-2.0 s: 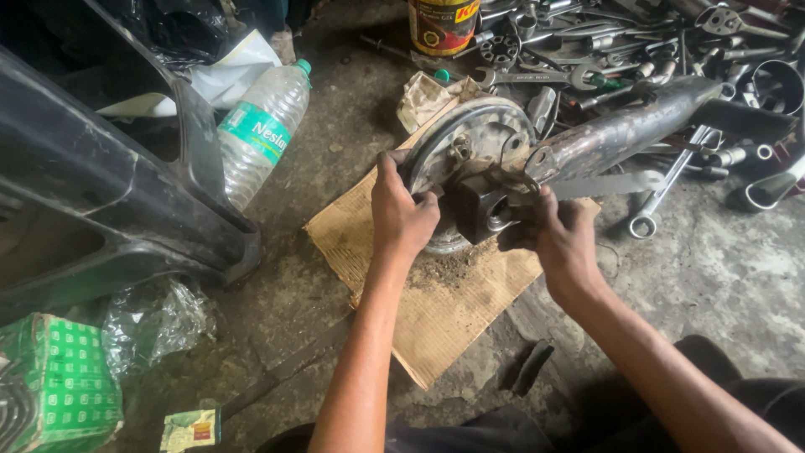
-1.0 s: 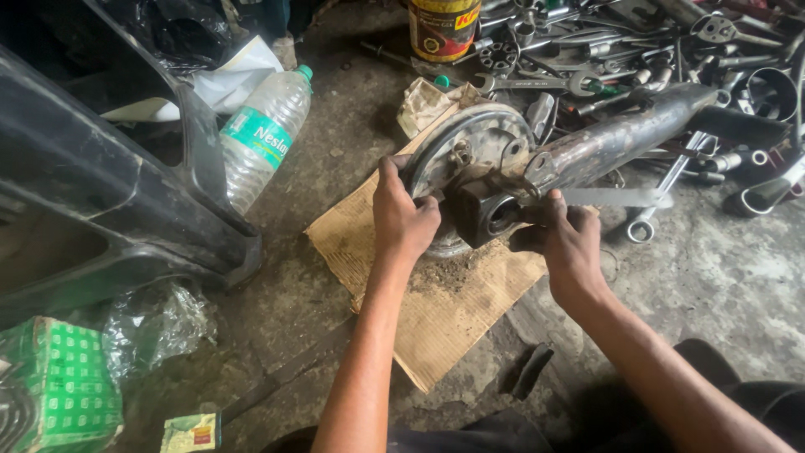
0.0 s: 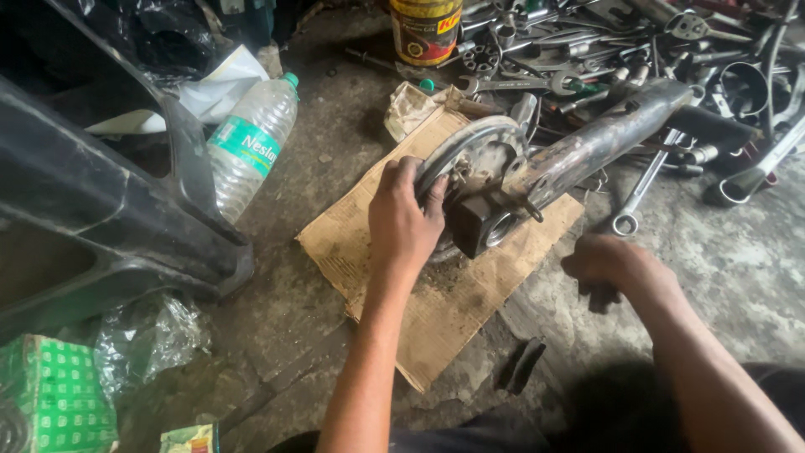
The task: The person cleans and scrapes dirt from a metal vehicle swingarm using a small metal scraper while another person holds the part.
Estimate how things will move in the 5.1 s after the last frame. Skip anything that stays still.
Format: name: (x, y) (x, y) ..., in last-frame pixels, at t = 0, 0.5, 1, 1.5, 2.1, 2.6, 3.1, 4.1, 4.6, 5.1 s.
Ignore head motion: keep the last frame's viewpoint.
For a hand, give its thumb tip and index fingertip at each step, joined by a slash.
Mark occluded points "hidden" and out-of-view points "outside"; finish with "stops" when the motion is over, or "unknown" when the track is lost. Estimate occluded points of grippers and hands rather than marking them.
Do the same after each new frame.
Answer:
metal swingarm with round brake plate: (543, 175) (543, 179) (550, 172) (533, 187) (539, 181) (524, 182) (512, 181) (500, 182) (498, 175) (489, 183)
flat metal scraper blade: (578, 227) (581, 257) stops
left hand: (441, 179)/(424, 174) (464, 175)/(442, 190) (387, 172)/(412, 197) (379, 208)/(404, 226) (387, 199)/(412, 218) (376, 206)/(403, 220) (349, 162)/(367, 205) (367, 140)/(359, 181) (355, 138)/(352, 172) (365, 151)/(361, 176)
right hand: (573, 261)/(585, 280) (615, 134)/(570, 145) (602, 131)/(591, 134) (631, 125)/(638, 105) (644, 130)/(675, 99) (595, 146)/(653, 97) (604, 132)/(608, 117) (538, 210)/(536, 186) (474, 263)/(491, 207) (488, 177)/(483, 163)

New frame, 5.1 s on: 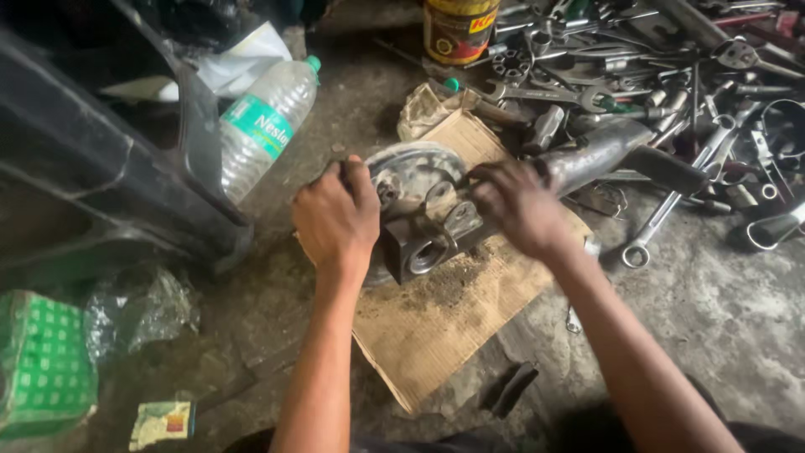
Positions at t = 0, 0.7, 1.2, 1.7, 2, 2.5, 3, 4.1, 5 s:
metal swingarm with round brake plate: (481, 201) (486, 201) (485, 203) (490, 199) (496, 190) (483, 197) stops
dark folded sandpaper piece: (511, 389) (511, 389) (511, 389) (519, 252) (475, 200) (496, 192) (521, 186) (521, 213) (502, 233)
right hand: (485, 191)/(482, 176) (466, 242)/(512, 207) (509, 390)/(498, 368) (524, 263)/(502, 246) (491, 214)/(491, 188) (518, 201)/(508, 189) (534, 199)/(523, 186) (524, 211)/(519, 208) (503, 235)/(493, 229)

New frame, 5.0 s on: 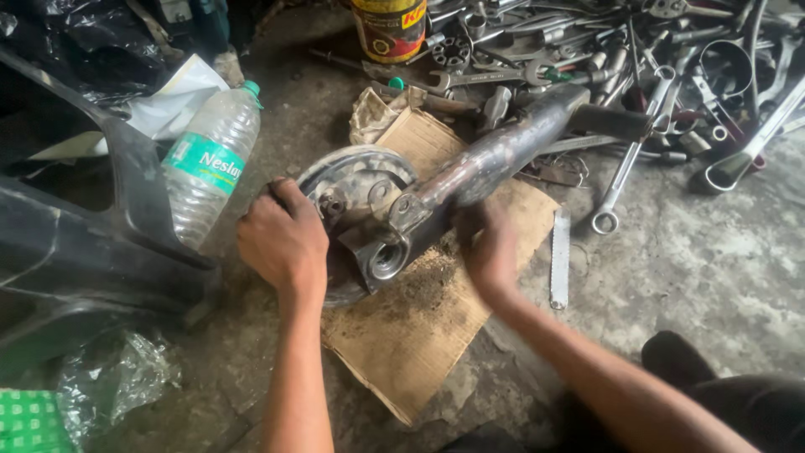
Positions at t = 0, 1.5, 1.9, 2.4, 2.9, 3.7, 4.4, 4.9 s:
dark folded sandpaper piece: (468, 221) (434, 247) (431, 255) (434, 252) (448, 231) (422, 244) (455, 224) (419, 266)
right hand: (469, 223)/(458, 218) (442, 236)/(438, 231) (445, 235)/(435, 239) (438, 249)/(440, 239) (450, 226)/(445, 213) (419, 244)/(418, 242) (455, 228)/(453, 216) (422, 250)/(425, 245)

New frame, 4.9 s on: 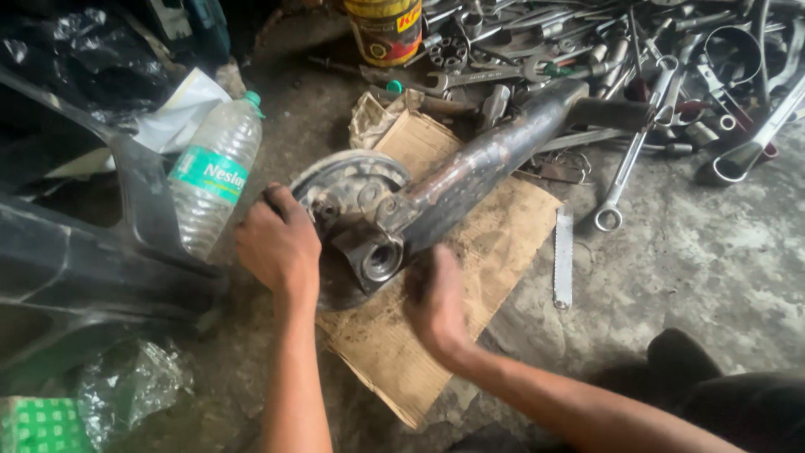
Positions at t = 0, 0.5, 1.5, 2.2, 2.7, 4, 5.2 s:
dark folded sandpaper piece: (419, 273) (415, 265) (431, 243) (465, 228) (468, 222) (423, 253) (447, 253)
right hand: (422, 257)/(424, 252) (421, 263)/(421, 253) (434, 245)/(428, 232) (463, 219)/(465, 220) (473, 221)/(469, 214) (424, 257)/(419, 248) (444, 264)/(433, 240)

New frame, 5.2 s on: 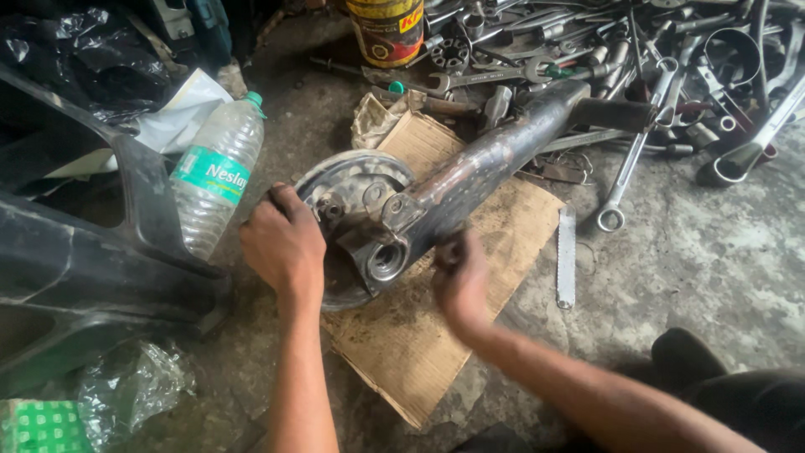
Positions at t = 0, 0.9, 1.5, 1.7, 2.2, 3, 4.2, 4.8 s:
dark folded sandpaper piece: (450, 253) (431, 277) (487, 227) (418, 286) (463, 246) (466, 242) hidden (361, 367)
right hand: (447, 264)/(437, 239) (415, 276)/(425, 266) (493, 224)/(470, 230) (434, 276)/(428, 268) (453, 251)/(457, 239) (458, 249)/(465, 236) (340, 304)/(328, 280) (357, 329)/(345, 323)

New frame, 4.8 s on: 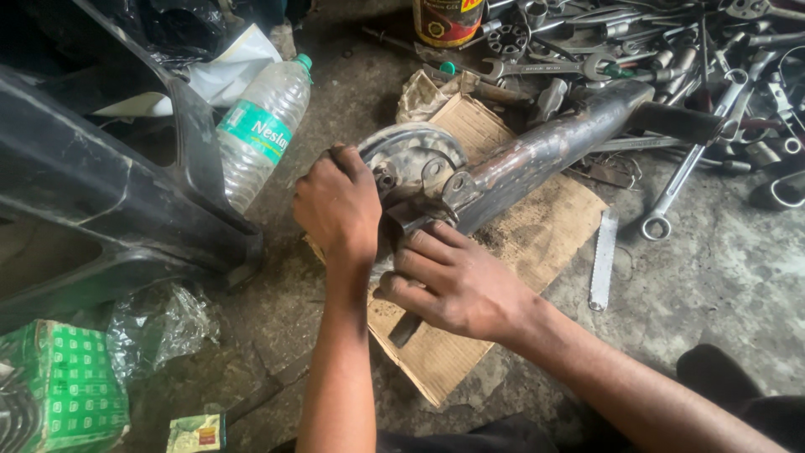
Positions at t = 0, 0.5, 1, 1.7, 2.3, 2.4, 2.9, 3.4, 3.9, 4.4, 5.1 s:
metal swingarm with round brake plate: (496, 177) (498, 172) (496, 178) (483, 184) (487, 197) (475, 198) (467, 208) (395, 267) (384, 289) (377, 298) (386, 294)
dark folded sandpaper piece: (406, 327) (439, 284) (576, 158) hidden hidden hidden hidden hidden hidden hidden hidden
left hand: (340, 144)/(340, 174) (335, 146)/(342, 172) (342, 139)/(344, 161) (342, 148)/(342, 178) (356, 175)/(343, 195) (391, 165)/(366, 184) (356, 159)/(350, 188) (297, 208)/(282, 224) (273, 257)/(261, 285) (283, 258)/(267, 278) (303, 258)/(287, 275)
right hand: (404, 290)/(396, 283) (425, 265)/(398, 201) (575, 138)/(555, 147) (504, 212)/(481, 197) (584, 176)/(638, 154) (619, 150)/(656, 149) (656, 137)/(652, 153) (553, 200)/(555, 177) (572, 190)/(567, 173) (531, 223)/(517, 212) (487, 222)/(470, 214)

